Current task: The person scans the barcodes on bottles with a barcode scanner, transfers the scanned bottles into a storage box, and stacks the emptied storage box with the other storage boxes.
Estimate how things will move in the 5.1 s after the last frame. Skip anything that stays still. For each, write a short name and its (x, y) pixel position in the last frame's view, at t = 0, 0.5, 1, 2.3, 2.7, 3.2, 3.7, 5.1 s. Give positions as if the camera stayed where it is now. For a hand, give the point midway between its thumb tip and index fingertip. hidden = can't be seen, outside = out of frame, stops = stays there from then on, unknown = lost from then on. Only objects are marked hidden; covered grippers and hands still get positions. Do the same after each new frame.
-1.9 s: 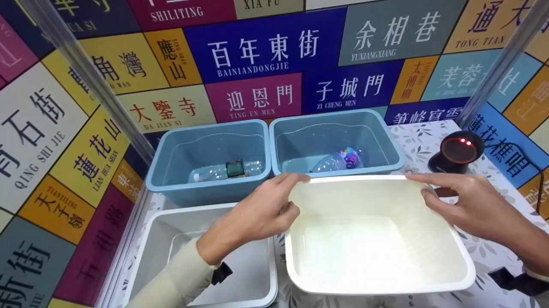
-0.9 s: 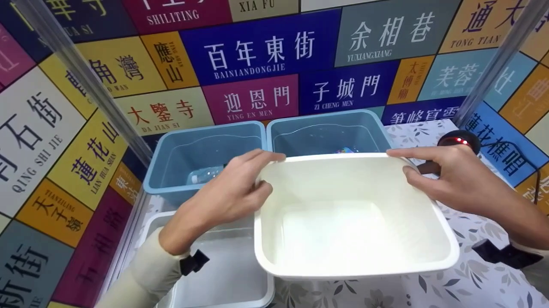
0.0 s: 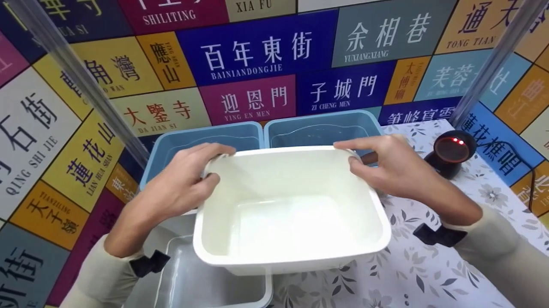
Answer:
cream-white plastic storage box: (290, 208) (264, 213) (239, 217) (208, 227) (199, 229) (190, 230) (183, 233) (178, 245)
left hand: (232, 159) (211, 162) (192, 165) (162, 175) (154, 178) (146, 179) (142, 182) (138, 198)
right hand: (346, 149) (323, 152) (303, 158) (277, 165) (270, 165) (263, 166) (256, 169) (247, 181)

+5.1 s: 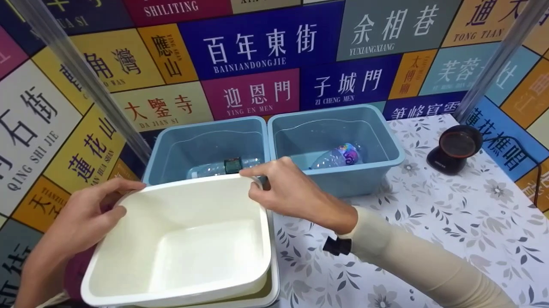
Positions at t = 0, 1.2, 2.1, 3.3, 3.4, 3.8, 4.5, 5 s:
cream-white plastic storage box: (184, 240) (186, 245) (189, 247) (193, 250) (194, 250) (196, 250) (200, 251) (202, 253)
left hand: (141, 194) (145, 201) (148, 204) (153, 208) (154, 209) (156, 211) (158, 214) (163, 216)
right hand: (253, 176) (250, 181) (251, 184) (254, 189) (254, 189) (255, 190) (257, 193) (259, 195)

